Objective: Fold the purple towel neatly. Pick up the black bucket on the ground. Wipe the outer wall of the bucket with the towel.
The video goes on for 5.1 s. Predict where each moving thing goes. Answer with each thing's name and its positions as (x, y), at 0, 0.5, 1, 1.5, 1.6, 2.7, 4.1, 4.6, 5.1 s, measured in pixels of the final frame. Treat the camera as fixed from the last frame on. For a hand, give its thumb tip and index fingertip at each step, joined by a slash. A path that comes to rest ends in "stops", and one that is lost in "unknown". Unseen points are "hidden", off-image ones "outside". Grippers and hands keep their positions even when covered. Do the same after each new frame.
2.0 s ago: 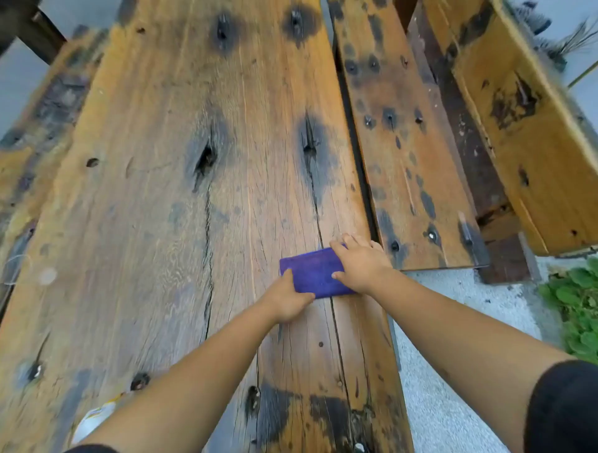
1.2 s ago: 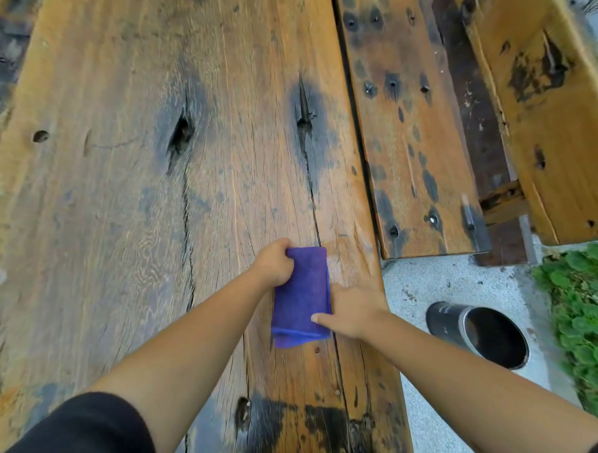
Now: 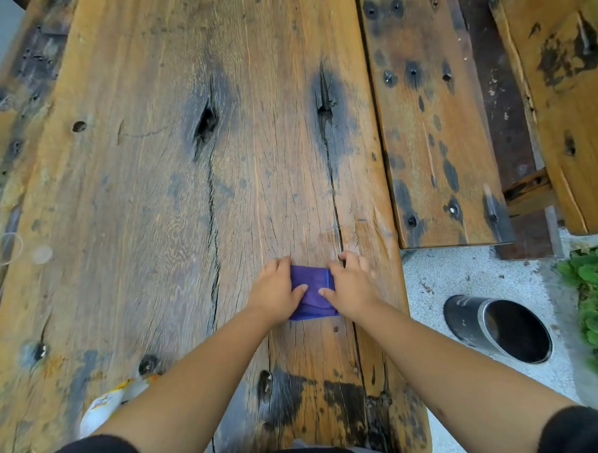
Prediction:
purple towel: (312, 292) (320, 308) (380, 408) outside outside outside (594, 374) (584, 367) (524, 329)
black bucket with silver rim: (498, 328) (498, 328) (498, 328) (498, 328) (498, 328) (498, 328) (502, 323) (514, 341) (481, 328)
left hand: (304, 284)/(290, 260) (304, 309)/(299, 292) (365, 387)/(360, 365) outside outside outside (517, 359)/(512, 357) (516, 331)/(525, 333) (480, 311)/(491, 297)
right hand: (319, 288)/(328, 264) (329, 302)/(335, 288) (397, 401)/(383, 374) outside outside outside (589, 376)/outside (575, 367)/outside (514, 336)/(531, 328)

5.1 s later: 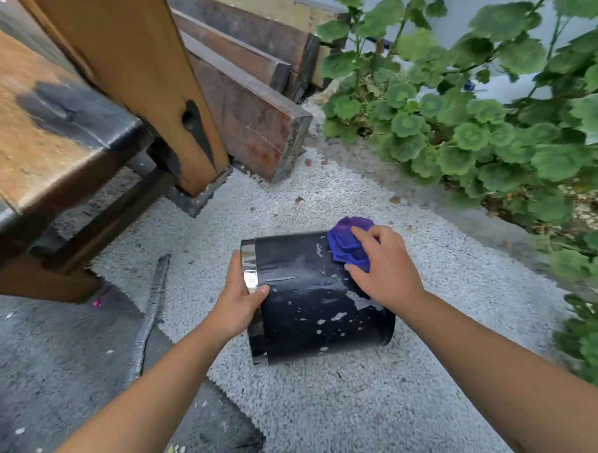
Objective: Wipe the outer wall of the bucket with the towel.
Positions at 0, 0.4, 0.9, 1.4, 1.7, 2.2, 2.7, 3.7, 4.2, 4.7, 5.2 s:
purple towel: (350, 242) (385, 230) (365, 229) (375, 240) (403, 249) (378, 214) (398, 240) (382, 242) (409, 255) (403, 230) (384, 239)
black bucket with silver rim: (316, 297) (329, 282) (343, 281) (348, 280) (350, 280) (371, 282) (363, 282) (347, 282) (351, 283) (350, 276) (353, 275)
left hand: (269, 283)/(258, 245) (295, 273)/(291, 225) (340, 273)/(327, 214) (348, 271)/(320, 207) (355, 262)/(325, 207) (405, 267)/(372, 211) (389, 254)/(351, 207) (355, 229)/(320, 197) (361, 257)/(335, 211) (372, 261)/(342, 211) (382, 258)/(354, 210)
right hand: (350, 265)/(355, 230) (387, 247)/(395, 219) (355, 233)/(366, 213) (368, 249)/(370, 231) (397, 256)/(399, 242) (377, 219)/(389, 193) (396, 244)/(394, 236) (375, 251)/(377, 236) (403, 262)/(408, 247) (414, 229)/(425, 209) (390, 237)/(391, 218)

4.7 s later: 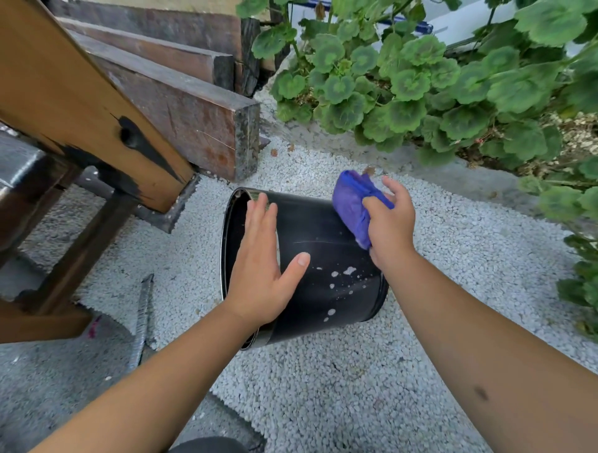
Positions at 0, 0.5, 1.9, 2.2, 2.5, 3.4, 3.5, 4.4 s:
purple towel: (358, 205) (341, 219) (330, 211) (291, 209) (332, 223) (358, 222) (351, 221) (366, 233)
left hand: (307, 248)/(273, 200) (318, 242)/(285, 196) (303, 231)/(267, 190) (307, 230)/(272, 189) (296, 229)/(258, 190) (291, 220)/(264, 189) (296, 217)/(270, 185) (278, 209)/(257, 183)
right hand: (368, 201)/(378, 177) (344, 216)/(347, 194) (330, 212)/(338, 185) (283, 220)/(293, 195) (328, 236)/(332, 215) (360, 227)/(361, 212) (355, 226)/(353, 209) (364, 243)/(371, 225)

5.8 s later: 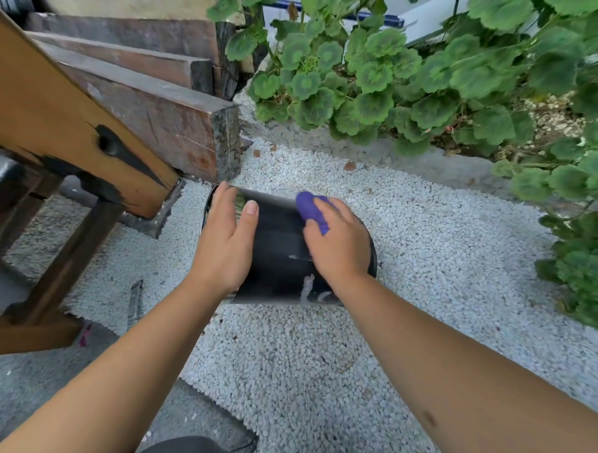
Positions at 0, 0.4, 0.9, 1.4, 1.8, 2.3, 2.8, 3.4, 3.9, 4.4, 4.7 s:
purple towel: (312, 211) (348, 219) (267, 204) (363, 218) (323, 184) (301, 216) (309, 212) (348, 186) (277, 238) (274, 239) (339, 243)
left hand: (250, 204)/(232, 183) (252, 197)/(236, 177) (252, 199)/(243, 177) (267, 199)/(240, 175) (269, 200)/(245, 174) (273, 220)/(276, 222) (287, 216)/(278, 201) (292, 220)/(270, 195) (243, 193)/(233, 176) (232, 201)/(250, 194) (249, 210)/(249, 195)
right hand: (312, 220)/(315, 199) (349, 228)/(352, 208) (260, 222)/(263, 194) (364, 225)/(375, 203) (334, 173)/(325, 169) (306, 197)/(299, 189) (325, 195)/(312, 191) (365, 170)/(346, 161) (241, 228)/(255, 204) (254, 216)/(269, 217) (335, 210)/(340, 220)

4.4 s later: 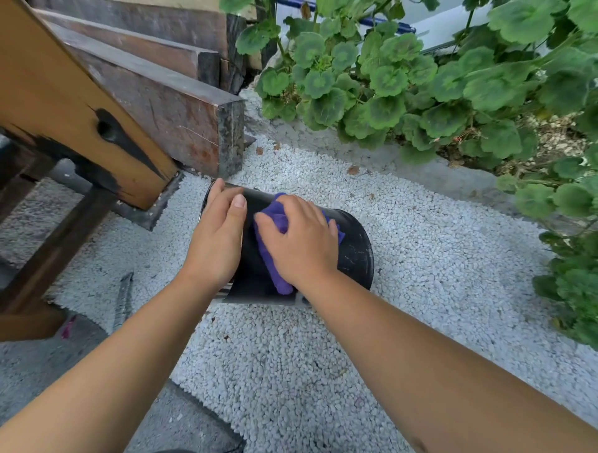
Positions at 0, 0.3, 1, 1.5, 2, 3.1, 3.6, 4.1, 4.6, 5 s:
purple towel: (278, 238) (342, 247) (355, 219) (336, 205) (262, 193) (320, 206) (310, 195) (352, 204) (379, 210) (367, 197)
black bucket with silver rim: (285, 248) (284, 251) (287, 253) (290, 249) (299, 244) (294, 241) (294, 227) (296, 227) (297, 223) (287, 236)
left hand: (239, 196)/(258, 190) (256, 206)/(255, 192) (261, 236)/(227, 182) (259, 226)/(245, 184) (255, 200)/(248, 163) (254, 197)/(244, 170) (264, 159)/(250, 143) (282, 234)/(260, 184) (297, 227)/(271, 169) (261, 199)/(242, 160)
right hand: (260, 213)/(274, 215) (341, 213)/(344, 224) (357, 185)/(361, 212) (335, 188)/(343, 198) (244, 187)/(251, 169) (324, 195)/(318, 186) (304, 193)/(307, 171) (348, 196)/(353, 180) (386, 200)/(388, 207) (371, 183)/(368, 191)

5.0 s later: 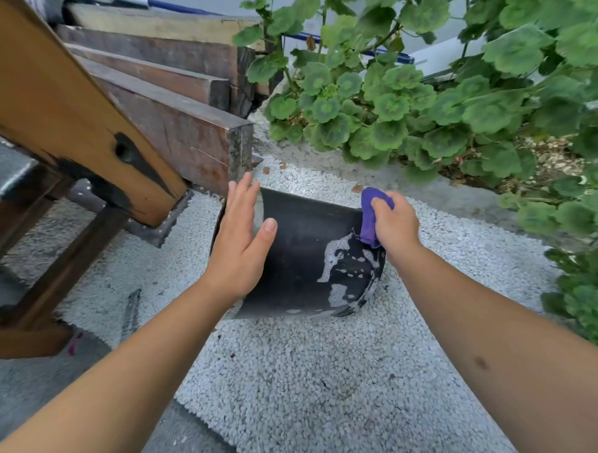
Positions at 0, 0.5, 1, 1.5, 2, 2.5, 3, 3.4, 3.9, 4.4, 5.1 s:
purple towel: (373, 214) (285, 198) (365, 223) (319, 211) (349, 221) (365, 234) (382, 219) (350, 205) (295, 226) (358, 230) (318, 222)
black bucket with silver rim: (297, 252) (301, 256) (303, 253) (301, 253) (297, 256) (290, 257) (299, 271) (304, 269) (306, 267) (309, 270) (308, 272)
left hand: (274, 216)/(255, 179) (287, 213)/(260, 180) (297, 216)/(270, 181) (299, 218)/(263, 184) (287, 216)/(256, 179) (271, 259)/(234, 202) (277, 238)/(241, 192) (288, 229)/(256, 190) (287, 217)/(267, 186) (296, 222)/(265, 189) (294, 224)/(262, 189)
right hand: (377, 200)/(374, 208) (269, 212)/(274, 191) (356, 217)/(358, 205) (308, 212)/(309, 196) (336, 216)/(339, 204) (366, 219)/(370, 220) (371, 211)/(387, 203) (352, 212)/(358, 206) (276, 255)/(275, 208) (345, 231)/(356, 219) (304, 240)/(320, 203)

